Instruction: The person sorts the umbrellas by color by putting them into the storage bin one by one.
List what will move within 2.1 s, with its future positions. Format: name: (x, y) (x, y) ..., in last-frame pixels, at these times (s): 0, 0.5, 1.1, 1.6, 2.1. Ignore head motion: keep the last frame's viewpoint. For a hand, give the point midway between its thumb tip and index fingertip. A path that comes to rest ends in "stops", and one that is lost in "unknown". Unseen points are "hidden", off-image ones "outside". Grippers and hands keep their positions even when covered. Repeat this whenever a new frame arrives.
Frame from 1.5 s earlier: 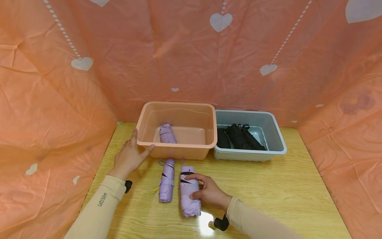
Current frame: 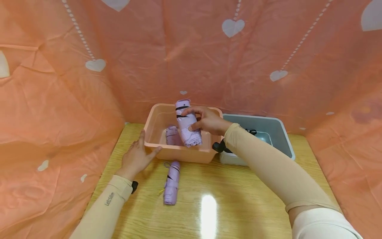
thick folded lilac umbrella with black stripes: (188, 123) (183, 123) (185, 130) (186, 135) (186, 137)
right hand: (183, 122) (178, 121) (179, 129) (180, 135) (183, 138)

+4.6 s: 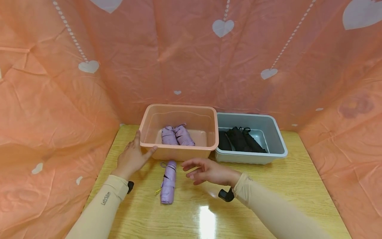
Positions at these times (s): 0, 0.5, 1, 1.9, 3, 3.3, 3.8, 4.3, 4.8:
folded lilac umbrella with yellow tag: (168, 183) (168, 183) (168, 183) (168, 183) (178, 187) (184, 185) (193, 157) (191, 122) (186, 118)
right hand: (184, 172) (181, 173) (175, 173) (160, 181) (174, 184) (180, 182) (190, 156) (189, 120) (182, 115)

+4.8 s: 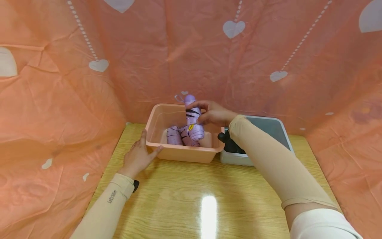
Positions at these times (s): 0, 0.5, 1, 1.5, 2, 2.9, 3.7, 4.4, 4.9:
folded lilac umbrella with yellow tag: (193, 119) (190, 126) (194, 130) (194, 131) (188, 132) (194, 133) (197, 134) stops
right hand: (190, 116) (185, 123) (188, 128) (189, 130) (183, 131) (188, 132) (192, 134) stops

